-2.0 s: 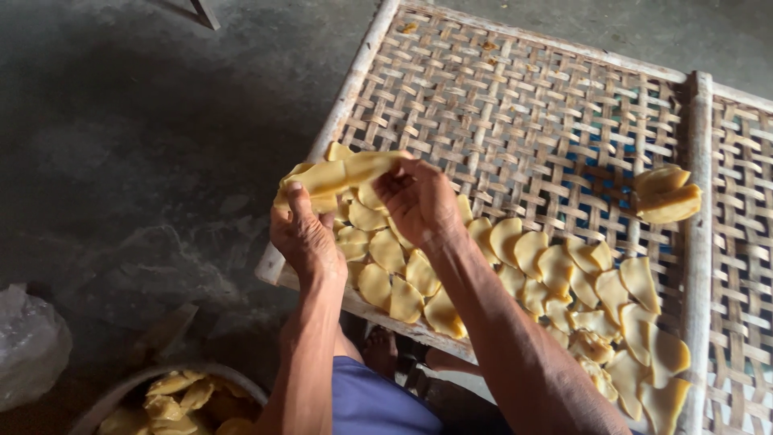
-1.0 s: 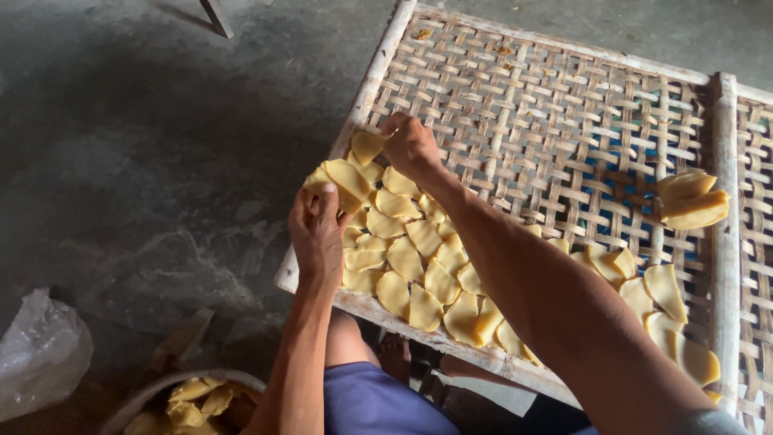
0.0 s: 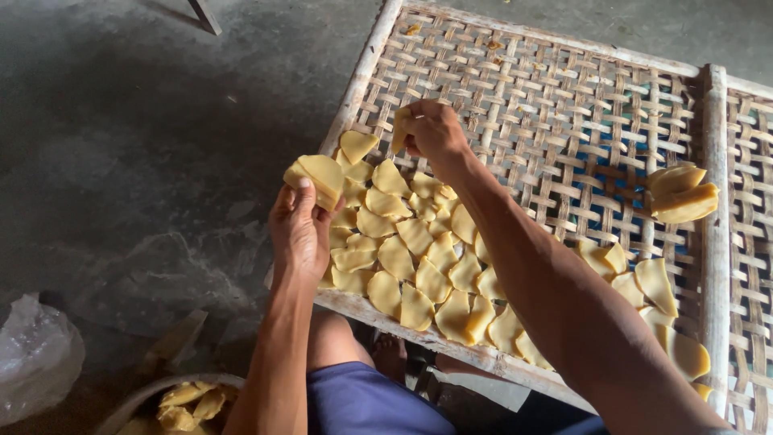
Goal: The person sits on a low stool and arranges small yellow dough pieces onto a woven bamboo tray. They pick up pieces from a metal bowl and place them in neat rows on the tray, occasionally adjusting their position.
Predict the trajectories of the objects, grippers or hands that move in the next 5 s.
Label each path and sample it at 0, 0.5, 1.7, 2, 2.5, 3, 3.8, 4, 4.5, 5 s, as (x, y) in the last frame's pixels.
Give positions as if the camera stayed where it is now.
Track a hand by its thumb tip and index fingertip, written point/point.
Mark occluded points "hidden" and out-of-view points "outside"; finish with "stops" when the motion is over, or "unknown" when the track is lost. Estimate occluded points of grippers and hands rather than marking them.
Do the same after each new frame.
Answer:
stack of yellow dough slices: (315, 180) (341, 173) (378, 175) (382, 177) (346, 174) (372, 182) (400, 180) (398, 177) (378, 172) (408, 177)
yellow dough slice: (400, 129) (381, 147) (385, 153) stops
yellow dough slice: hidden hidden hidden hidden (439, 141) (403, 162) (407, 165) (408, 166) stops
yellow dough slice: hidden hidden hidden hidden hidden hidden hidden (423, 162) (445, 153) (432, 167)
left hand: (307, 180)/(308, 169) (333, 169)/(337, 164) (380, 176)/(356, 153) (385, 178)/(376, 152) (341, 170)/(328, 158) (371, 178)/(344, 166) (408, 190)/(405, 155) (398, 176)/(388, 161) (371, 172)/(363, 166) (408, 175)/(388, 165)
right hand: (403, 119)/(398, 116) (398, 141)/(386, 134) (390, 161)/(387, 156) (397, 163)/(391, 156) (448, 133)/(440, 125) (418, 155)/(418, 144) (417, 170)/(413, 171) (444, 159)/(433, 152) (461, 142)/(452, 136) (442, 155)/(440, 141)

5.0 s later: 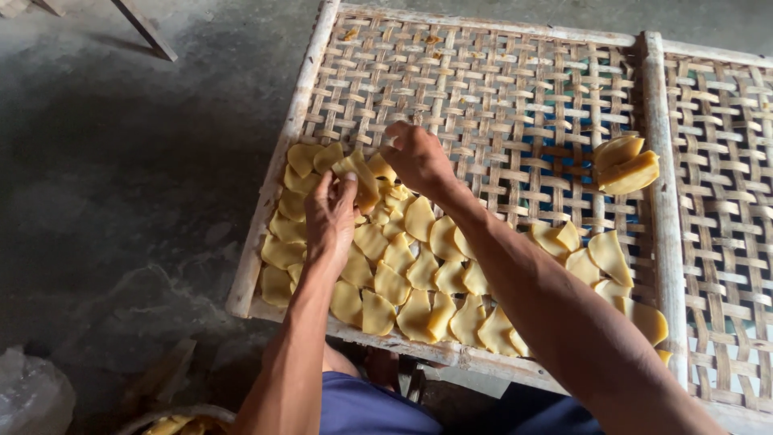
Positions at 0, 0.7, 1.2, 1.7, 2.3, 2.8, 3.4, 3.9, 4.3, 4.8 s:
stack of yellow dough slices: (356, 179) (380, 172) (374, 168) (362, 177) (394, 195) (409, 193) (413, 190) (371, 192) (395, 193) (421, 201)
yellow dough slice: hidden hidden (409, 157) (398, 174) (406, 175) (416, 176) stops
yellow dough slice: hidden hidden hidden hidden hidden hidden hidden (437, 187) (423, 202) hidden
left hand: (354, 178)/(337, 170) (381, 172)/(374, 146) (366, 170)/(358, 149) (357, 177)/(343, 171) (389, 188)/(378, 182) (403, 190)/(395, 185) (420, 196)/(404, 183) (355, 186)/(358, 185) (388, 188)/(380, 188) (416, 195)/(401, 183)
right hand: (387, 152)/(384, 138) (394, 159)/(389, 155) (425, 148)/(414, 145) (404, 162)/(400, 154) (404, 182)/(404, 172) (423, 183)/(422, 173) (437, 181)/(429, 174) (448, 177)/(438, 173) (438, 192)/(430, 174) (434, 194)/(431, 181)

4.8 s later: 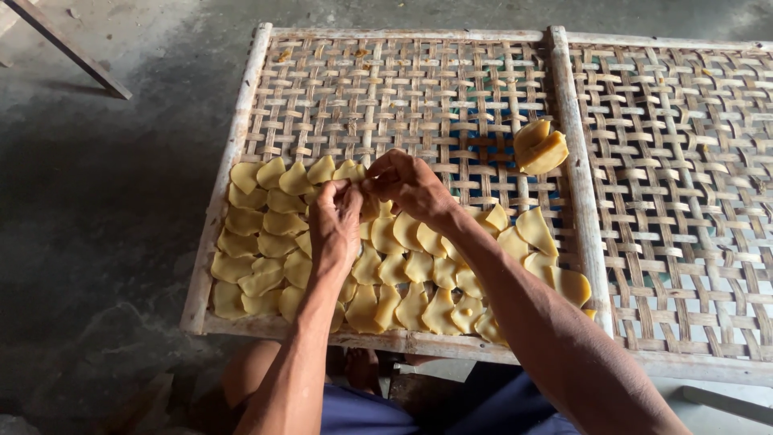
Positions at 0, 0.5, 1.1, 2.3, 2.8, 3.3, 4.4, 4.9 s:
stack of yellow dough slices: (366, 197) (370, 197) (360, 191) (334, 180) (361, 199) (365, 188) (372, 201) (381, 194)
left hand: (360, 192)/(347, 183) (361, 193)/(357, 193) (353, 192)/(344, 182) (325, 182)/(323, 179) (353, 193)/(349, 182) (360, 187)/(333, 175) (364, 202)/(342, 192) (372, 190)/(353, 179)
right hand: (373, 188)/(369, 177) (374, 188)/(378, 183) (367, 183)/(371, 177) (372, 156)/(365, 145) (361, 186)/(361, 173) (389, 172)/(379, 169) (380, 190)/(381, 179) (393, 182)/(383, 171)

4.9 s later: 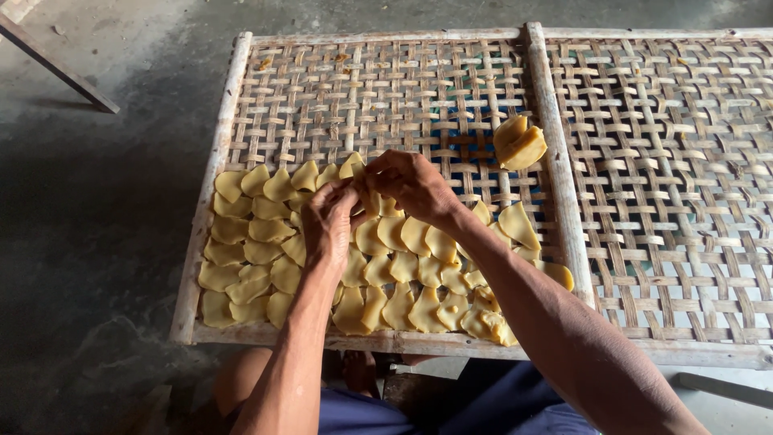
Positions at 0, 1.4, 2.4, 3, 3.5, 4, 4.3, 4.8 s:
stack of yellow dough slices: (365, 195) (361, 195) (381, 192) (337, 187) (373, 195) (387, 203) (395, 200) (389, 195)
yellow dough slice: hidden hidden hidden (429, 170) (403, 194) hidden hidden hidden
left hand: (355, 192)/(337, 182) (350, 187)/(343, 184) (375, 189)/(372, 184) (324, 188)/(322, 182) (361, 199)/(343, 195) (373, 205)/(373, 190) (384, 188)/(388, 184) (373, 197)/(378, 192)
right hand: (374, 183)/(364, 172) (367, 177)/(367, 171) (390, 177)/(383, 176) (440, 167)/(431, 158) (413, 185)/(412, 173) (389, 195)/(392, 188) (396, 188)/(395, 187) (408, 182)/(401, 184)

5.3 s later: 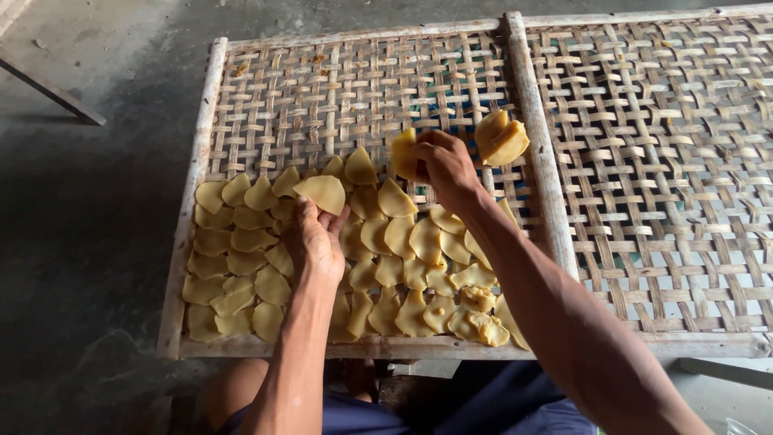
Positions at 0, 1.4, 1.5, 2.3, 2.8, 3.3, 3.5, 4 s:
stack of yellow dough slices: (321, 193) (418, 195) stops
yellow dough slice: (405, 153) (385, 164) stops
thick stack of yellow dough slices: (507, 144) (507, 144) (507, 144) (515, 129) (462, 194) (441, 234) (446, 240) (443, 241)
left hand: (305, 200)/(308, 193) (352, 187)/(355, 179) (352, 188)/(356, 181) (369, 188)/(373, 180) (437, 205)/(436, 198) (408, 232)/(409, 210) (418, 237)/(415, 214) (433, 240)/(426, 208)
right hand: (415, 146)/(410, 143) (426, 186)/(424, 173) (452, 157)/(445, 152) (508, 117)/(509, 121) (462, 203)/(467, 186) (459, 241)/(460, 220) (453, 247)/(455, 231) (440, 248)/(447, 234)

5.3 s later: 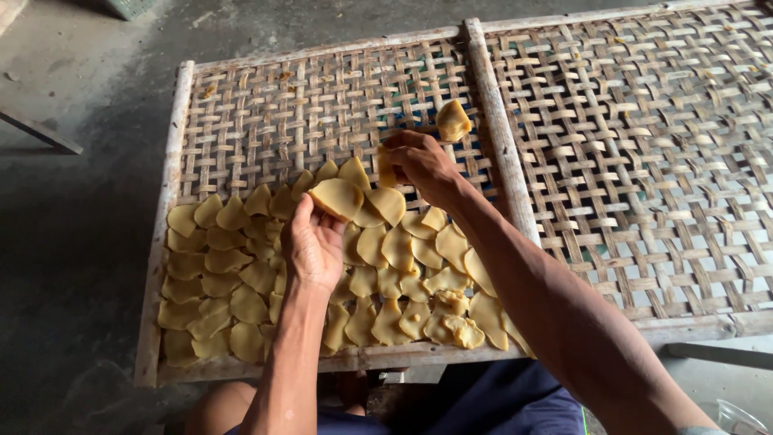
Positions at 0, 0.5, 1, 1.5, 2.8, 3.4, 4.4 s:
thick stack of yellow dough slices: (337, 198) (356, 186) (378, 196) (383, 195) (347, 193) (382, 201) (385, 198)
yellow dough slice: hidden hidden hidden hidden (439, 159) (410, 199) hidden
left hand: (305, 198)/(316, 192) (339, 187)/(316, 186) (365, 187)/(360, 180) (369, 185)/(365, 194) (329, 192)/(326, 188) (363, 200)/(357, 196) (364, 213)/(341, 184)
right hand: (389, 153)/(382, 147) (369, 163)/(369, 154) (376, 184)/(379, 178) (385, 181)/(383, 176) (446, 151)/(442, 146) (409, 182)/(408, 169) (382, 189)/(392, 191)

